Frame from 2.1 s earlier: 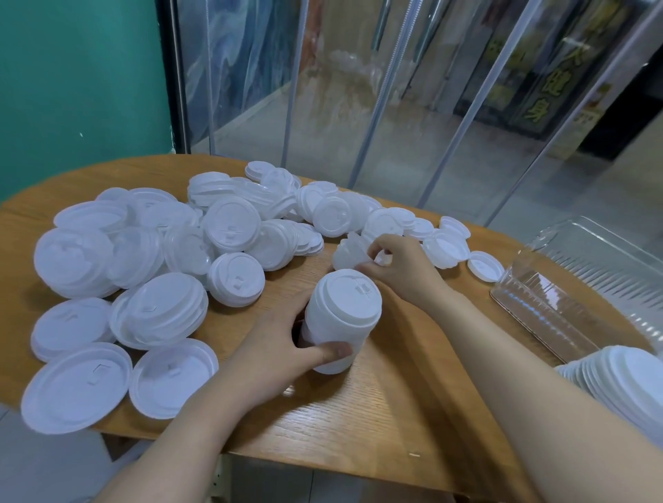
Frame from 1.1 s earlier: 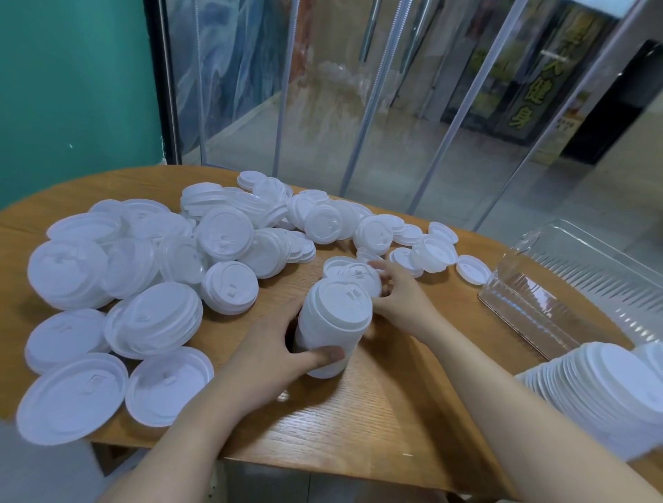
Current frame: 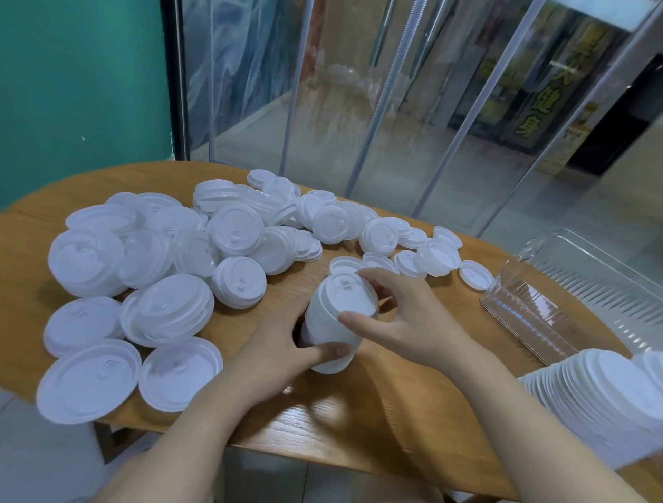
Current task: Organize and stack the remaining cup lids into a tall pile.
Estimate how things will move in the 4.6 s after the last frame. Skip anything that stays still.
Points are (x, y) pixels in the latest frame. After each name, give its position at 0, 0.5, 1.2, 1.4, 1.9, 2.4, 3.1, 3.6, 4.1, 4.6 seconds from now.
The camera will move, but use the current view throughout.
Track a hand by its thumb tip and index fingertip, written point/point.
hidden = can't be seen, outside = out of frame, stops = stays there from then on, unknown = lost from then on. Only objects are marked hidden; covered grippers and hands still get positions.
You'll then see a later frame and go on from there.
white plastic cup lid: (379, 263) (380, 270) (372, 276) (383, 263) (387, 229) (358, 279) (351, 295) (351, 294) hidden hidden
white plastic cup lid: (345, 267) (345, 267) (345, 267) (345, 267) (345, 267) hidden hidden hidden (369, 270) (400, 271)
right hand: (342, 313)/(348, 280) (371, 272)/(360, 260) (367, 282)/(369, 281) (375, 279)/(386, 276) (408, 224)/(400, 205) (375, 265)/(368, 274) (366, 270)/(359, 270) (352, 311)/(355, 264) (378, 295)/(374, 295) (388, 297)/(397, 295)

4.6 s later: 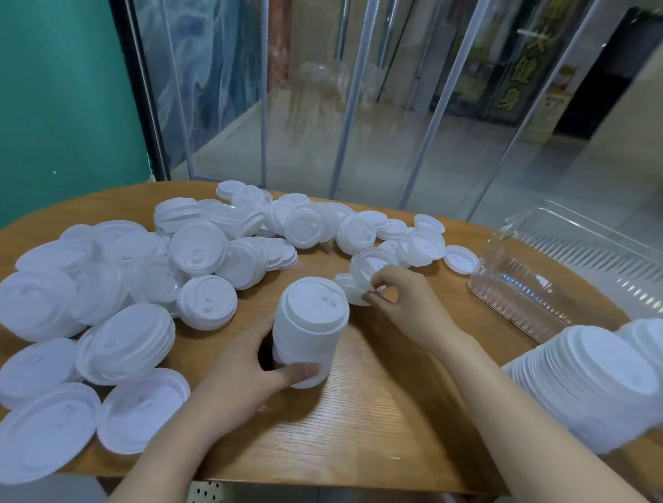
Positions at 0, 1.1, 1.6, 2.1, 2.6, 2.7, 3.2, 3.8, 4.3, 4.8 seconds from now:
white plastic cup lid: (372, 269) (337, 296) (322, 300) (315, 300) (313, 302) (315, 302) hidden hidden hidden hidden
white plastic cup lid: hidden hidden hidden hidden hidden hidden (363, 305) (382, 294) (392, 312) (371, 257)
left hand: (315, 369)/(305, 316) (318, 369)/(308, 321) (318, 369)/(307, 313) (319, 369)/(309, 307) (320, 369)/(309, 307) (322, 370)/(307, 306) stops
right hand: (366, 296)/(374, 293) (349, 260)/(352, 297) (331, 267)/(324, 282) (320, 325)/(328, 268) (308, 329)/(315, 275) (305, 333)/(318, 272) (348, 327)/(351, 304) (385, 302)/(382, 304) (376, 320)/(408, 327) (386, 235)/(383, 255)

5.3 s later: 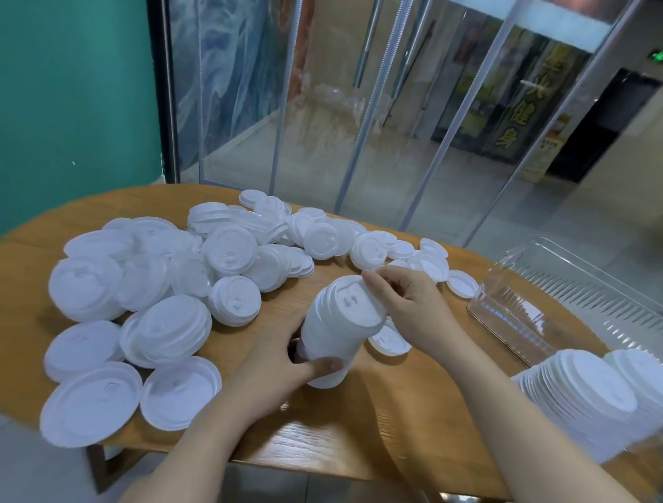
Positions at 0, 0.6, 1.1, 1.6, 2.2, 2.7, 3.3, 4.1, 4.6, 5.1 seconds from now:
white plastic cup lid: (388, 338) (388, 338) (388, 338) (388, 338) (404, 325) (401, 351) (356, 294) (348, 305) hidden hidden
right hand: (365, 271)/(371, 301) (357, 277)/(356, 282) (336, 322)/(345, 280) (379, 321)/(376, 287) (398, 331)/(399, 311) (386, 373)/(406, 334) (346, 330)/(359, 268) (339, 331)/(349, 279) (384, 316)/(388, 299) (382, 305)/(391, 304)

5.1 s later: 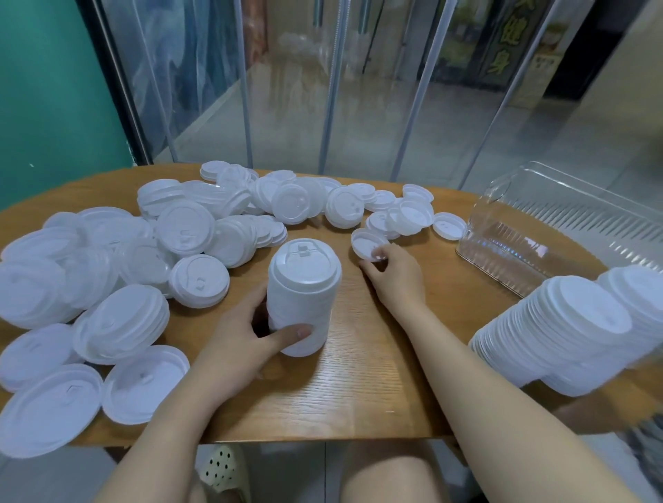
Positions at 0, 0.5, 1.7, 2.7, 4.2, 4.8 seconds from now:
tall stack of white cup lids: (302, 298) (302, 299) (299, 301) (299, 299) (322, 282) (322, 287)
white plastic cup lid: (369, 244) (378, 287) (336, 244) (304, 263) hidden hidden
white plastic cup lid: (408, 217) (408, 217) (408, 217) (408, 217) (405, 217) (378, 293)
left hand: (310, 330)/(295, 277) (313, 330)/(294, 275) (311, 328)/(295, 274) (312, 328)/(297, 274) (334, 314)/(322, 269) (333, 318)/(320, 272)
right hand: (362, 261)/(372, 258) (391, 273)/(387, 280) (323, 269)/(342, 224) (278, 282)/(305, 240) (406, 234)/(399, 231) (408, 282)/(397, 276)

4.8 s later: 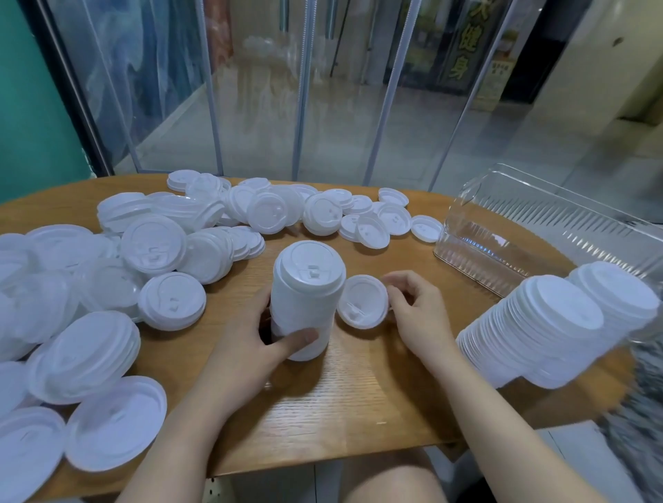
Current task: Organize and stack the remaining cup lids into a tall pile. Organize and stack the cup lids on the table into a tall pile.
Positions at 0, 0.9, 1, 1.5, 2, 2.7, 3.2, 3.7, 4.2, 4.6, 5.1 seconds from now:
tall stack of white cup lids: (307, 301) (304, 300) (304, 301) (305, 301) (303, 300) (311, 298) (406, 315) (439, 307) (439, 310) (445, 312) (434, 331)
white plastic cup lid: (363, 302) (364, 291) (374, 267) (311, 264) (303, 263) hidden hidden hidden hidden hidden hidden
left hand: (319, 333)/(303, 285) (317, 332)/(300, 286) (316, 333)/(300, 286) (317, 332)/(300, 287) (317, 333)/(301, 284) (288, 344)/(283, 298) (388, 353)/(392, 317) (421, 347)/(423, 309) (416, 349)/(418, 313) (411, 354)/(419, 316) (361, 351)/(368, 318)
right hand: (391, 288)/(380, 282) (353, 306)/(372, 285) (365, 282)/(381, 266) (304, 290)/(317, 251) (287, 284)/(316, 259) (316, 341)/(334, 287) (418, 353)/(439, 311) (444, 361)/(468, 316) (448, 373)/(465, 340) (454, 378)/(457, 357) (409, 386)/(406, 368)

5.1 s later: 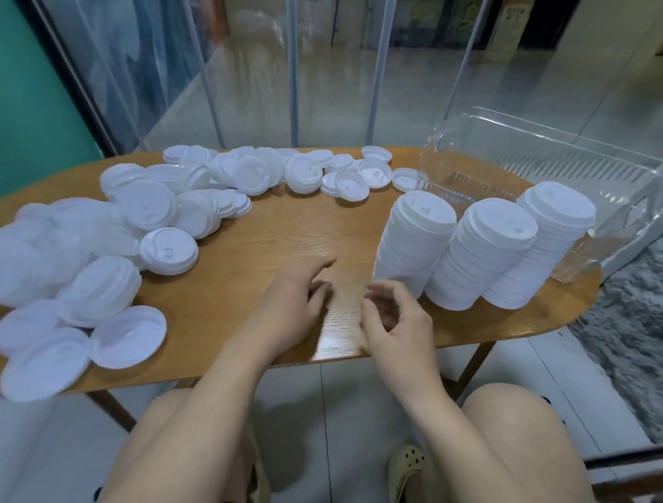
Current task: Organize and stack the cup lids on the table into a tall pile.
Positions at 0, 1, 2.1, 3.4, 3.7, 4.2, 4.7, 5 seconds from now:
short stack of white cup lids: (102, 288) (87, 287) (209, 284) (251, 298) (261, 297) (257, 301) stops
white plastic cup lid: hidden hidden (204, 277) (210, 272) (226, 281) (251, 286) (252, 288) (254, 290)
left hand: (329, 281)/(336, 253) (121, 285)/(66, 284) (214, 304)/(192, 271) (179, 278)/(185, 269) (194, 285)/(199, 268) (226, 294)/(233, 275) (237, 296)/(236, 278) (241, 298)/(239, 281)
right hand: (366, 303)/(364, 288) (175, 305)/(173, 291) (225, 320)/(227, 256) (240, 316)/(252, 274) (247, 318)/(261, 271) (248, 321)/(259, 272) (253, 315)/(262, 271) (256, 317)/(263, 275)

